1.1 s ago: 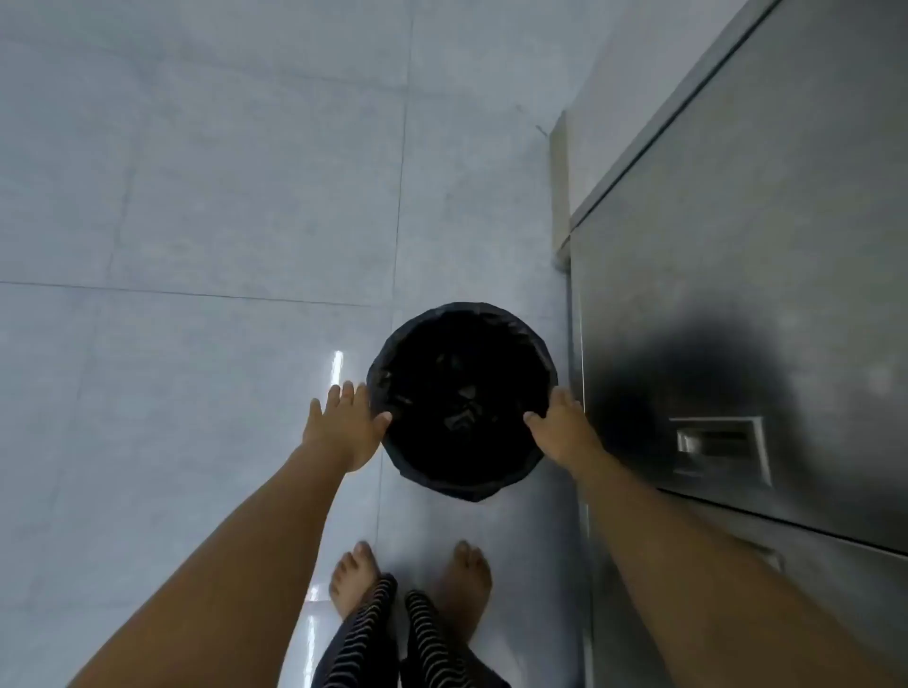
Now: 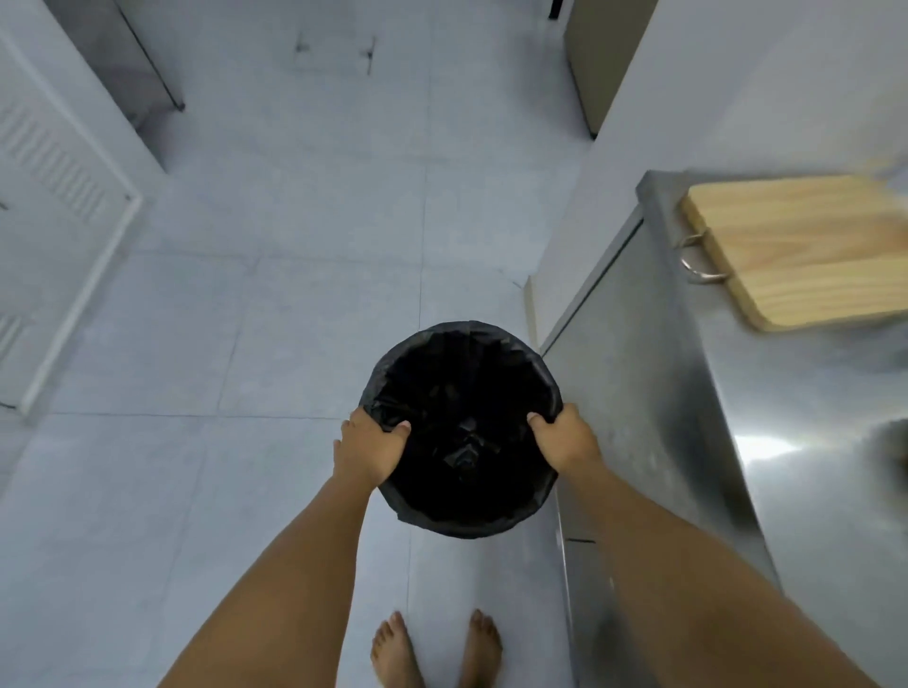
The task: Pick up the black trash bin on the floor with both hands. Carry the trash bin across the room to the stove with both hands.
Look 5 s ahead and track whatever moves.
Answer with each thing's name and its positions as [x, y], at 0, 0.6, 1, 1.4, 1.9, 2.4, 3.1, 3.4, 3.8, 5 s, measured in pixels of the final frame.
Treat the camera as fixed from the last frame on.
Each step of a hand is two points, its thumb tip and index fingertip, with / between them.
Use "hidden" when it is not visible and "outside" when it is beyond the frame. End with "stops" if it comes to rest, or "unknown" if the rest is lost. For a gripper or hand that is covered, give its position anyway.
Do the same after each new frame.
black trash bin with liner: [463, 428] [459, 343] [491, 224] [499, 109] [472, 1] outside outside outside outside outside
left hand: [408, 420]/[372, 417] [386, 301]/[344, 292] [434, 171]/[388, 182] [447, 51]/[404, 80] outside outside outside outside outside outside
right hand: [533, 414]/[552, 418] [550, 303]/[571, 322] [566, 176]/[588, 207] [558, 63]/[579, 99] outside outside outside outside outside outside

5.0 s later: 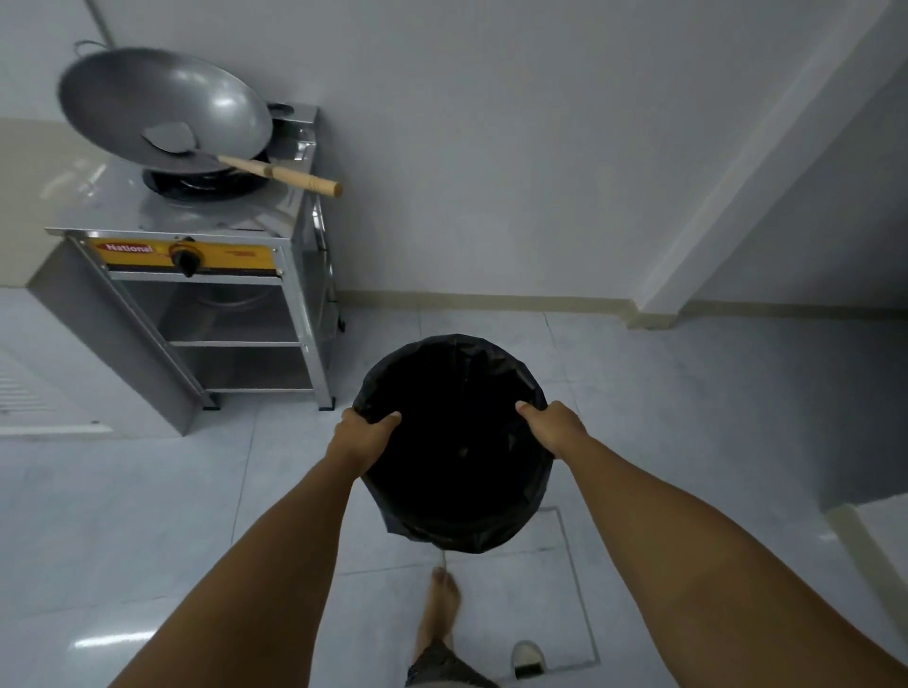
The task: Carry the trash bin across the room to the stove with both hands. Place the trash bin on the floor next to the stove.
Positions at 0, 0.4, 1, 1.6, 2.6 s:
black trash bin with liner: [454, 441] [420, 338] [404, 299] [400, 344] [399, 333]
left hand: [400, 409]/[365, 412] [376, 323]/[356, 333] [372, 290]/[357, 304] [375, 335]/[356, 356] [372, 331]/[354, 325]
right hand: [515, 399]/[539, 415] [466, 300]/[491, 314] [438, 273]/[455, 288] [427, 328]/[438, 333] [423, 326]/[439, 316]

